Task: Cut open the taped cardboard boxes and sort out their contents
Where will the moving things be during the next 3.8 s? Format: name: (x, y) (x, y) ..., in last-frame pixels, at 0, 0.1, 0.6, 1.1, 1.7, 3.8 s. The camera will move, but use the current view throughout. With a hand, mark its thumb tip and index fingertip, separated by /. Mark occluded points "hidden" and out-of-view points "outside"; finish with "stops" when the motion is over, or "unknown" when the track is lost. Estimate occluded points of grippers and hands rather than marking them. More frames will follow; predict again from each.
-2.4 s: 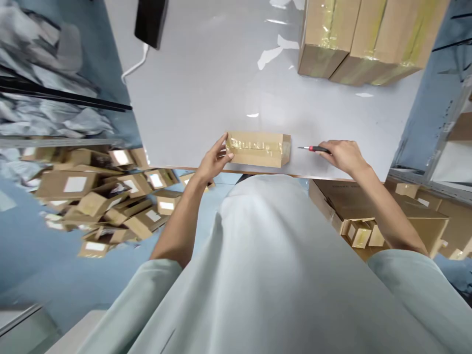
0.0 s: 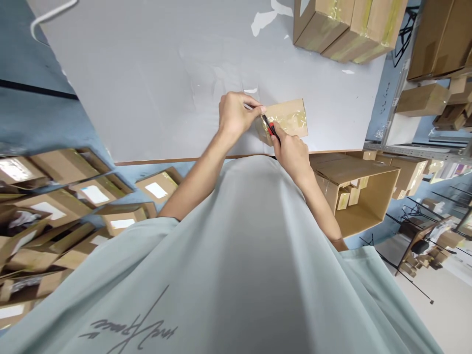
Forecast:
small taped cardboard box: (285, 120) (285, 120) (283, 120) (283, 119) (288, 117) (269, 121)
red and black utility knife: (271, 129) (271, 129) (267, 134) (281, 140) (306, 123) hidden
left hand: (264, 107)/(262, 108) (264, 106)/(262, 108) (263, 106)/(260, 110) (264, 106)/(262, 102) (299, 132)/(300, 112) (251, 129)/(241, 114)
right hand: (274, 136)/(274, 122) (273, 137)/(275, 123) (277, 145)/(274, 134) (283, 148)/(285, 133) (305, 130)/(309, 114) unknown

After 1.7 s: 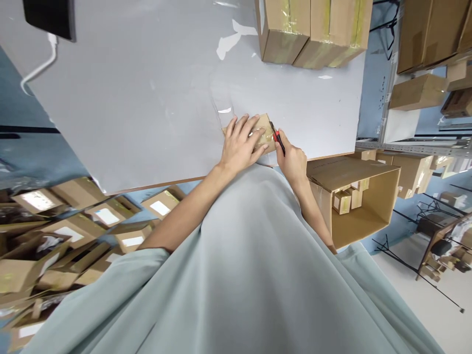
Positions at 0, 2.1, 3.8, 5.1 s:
small taped cardboard box: (257, 135) (241, 140) (240, 138) (230, 141)
red and black utility knife: (278, 138) hidden (230, 143) (273, 140)
left hand: (270, 149)/(270, 128) (220, 151)/(213, 136) (223, 151)/(219, 131) (202, 146)/(192, 135)

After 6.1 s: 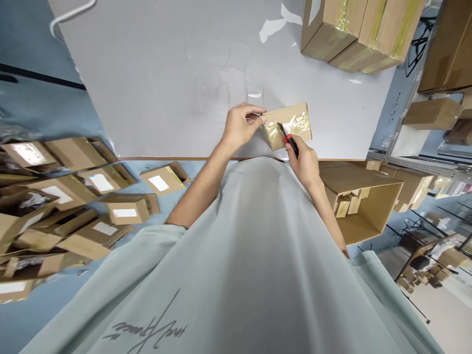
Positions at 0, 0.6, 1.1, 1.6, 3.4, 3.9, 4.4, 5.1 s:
red and black utility knife: (290, 141) (276, 137) (271, 140) (274, 148) (272, 147) (315, 135) (311, 129) (312, 127)
left hand: (266, 118)/(266, 114) (266, 117)/(270, 115) (268, 115)/(270, 114) (269, 113)/(268, 113) (266, 114)/(265, 114) (307, 133)/(306, 127) (306, 140)/(305, 127) (307, 140)/(308, 127)
right hand: (288, 143)/(285, 134) (275, 144)/(277, 135) (279, 150)/(277, 146) (275, 156)/(271, 155) (277, 158)/(272, 158) (313, 138)/(314, 127) (306, 135)/(314, 122) (309, 135)/(314, 128)

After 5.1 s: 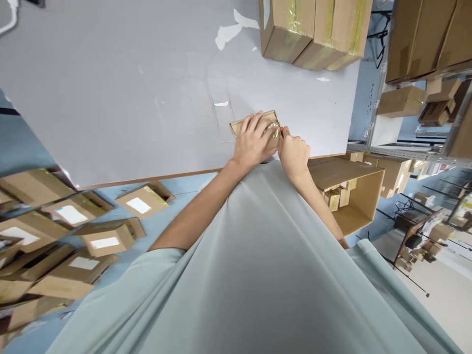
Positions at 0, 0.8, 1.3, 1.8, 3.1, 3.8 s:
small taped cardboard box: (258, 132) (257, 134) (261, 134) (256, 135) (251, 140) (253, 139)
red and black utility knife: (282, 131) (282, 140) (295, 160) (289, 137) (280, 136) (293, 131)
left hand: (279, 144)/(278, 130) (283, 149)/(281, 136) (279, 153)/(279, 135) (238, 144)/(228, 119) (226, 139)/(228, 124) (229, 143)/(226, 131)
right hand: (280, 139)/(285, 131) (287, 146)/(285, 143) (293, 164)/(297, 158) (282, 140)/(287, 137) (271, 140)/(274, 135) (292, 136)/(296, 128)

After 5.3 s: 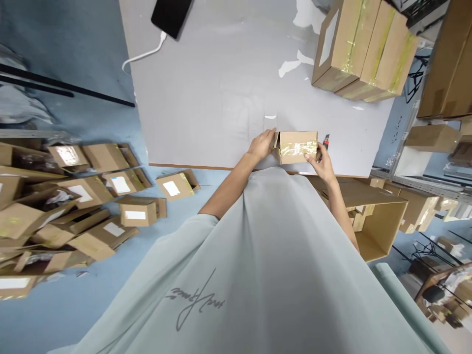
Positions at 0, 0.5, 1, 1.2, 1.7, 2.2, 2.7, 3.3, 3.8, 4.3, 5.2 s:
small taped cardboard box: (297, 147) (296, 144) (278, 138) (282, 137) (287, 128) (289, 132) (291, 134) (294, 133) (291, 132) stops
white foam wrapping sheet: hidden hidden (294, 134) (294, 134) (294, 134) (294, 134) (294, 134) (301, 134) (299, 137) (298, 146) (326, 136)
left hand: (273, 149)/(277, 130) (271, 138)/(274, 136) (253, 123)/(257, 115) (261, 123)/(268, 114) (267, 106)/(256, 96) (281, 130)/(284, 124) (273, 147)/(273, 144) (294, 141)/(296, 141) (292, 149)/(291, 152) (295, 152)/(291, 147) (284, 142)/(285, 138)
right hand: (305, 154)/(310, 141) (305, 152)/(310, 139) (302, 144)/(299, 139) (303, 141)/(302, 139) (301, 146)/(298, 144) (295, 154)/(294, 149) (303, 151)/(304, 149) (313, 150)/(311, 147) (293, 151)/(294, 136) (298, 144)/(292, 142) (329, 138)/(327, 139)

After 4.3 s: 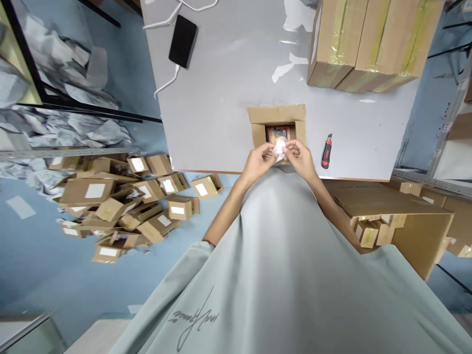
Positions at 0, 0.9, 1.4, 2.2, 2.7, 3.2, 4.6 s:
small taped cardboard box: (278, 134) (279, 135) (278, 136) (278, 137) (279, 136) (281, 142) (263, 147)
white foam wrapping sheet: (280, 148) (325, 135) (323, 127) stops
peach illustrated booklet: (280, 133) (280, 133) (277, 129) (273, 132) (290, 137) (259, 107) (188, 110)
left hand: (280, 155)/(279, 150) (274, 145)/(277, 140) (287, 142)/(287, 140) (289, 143)/(289, 143) (281, 137)/(286, 139) (245, 130)/(239, 129) (224, 149)/(223, 147)
right hand: (280, 147)/(279, 145) (329, 137)/(329, 139) (295, 142)/(300, 134) (306, 149)/(304, 143) (306, 147)/(305, 144) (303, 140)/(301, 135) (230, 142)/(235, 133)

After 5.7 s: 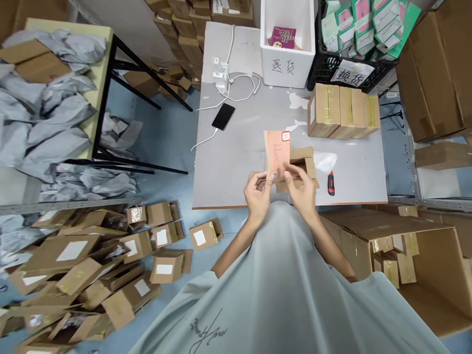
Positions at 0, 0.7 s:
peach illustrated booklet: (277, 154) (312, 162)
left hand: (274, 175)/(272, 175) (295, 175)/(292, 173)
right hand: (285, 173)/(285, 166) (324, 174)/(320, 182)

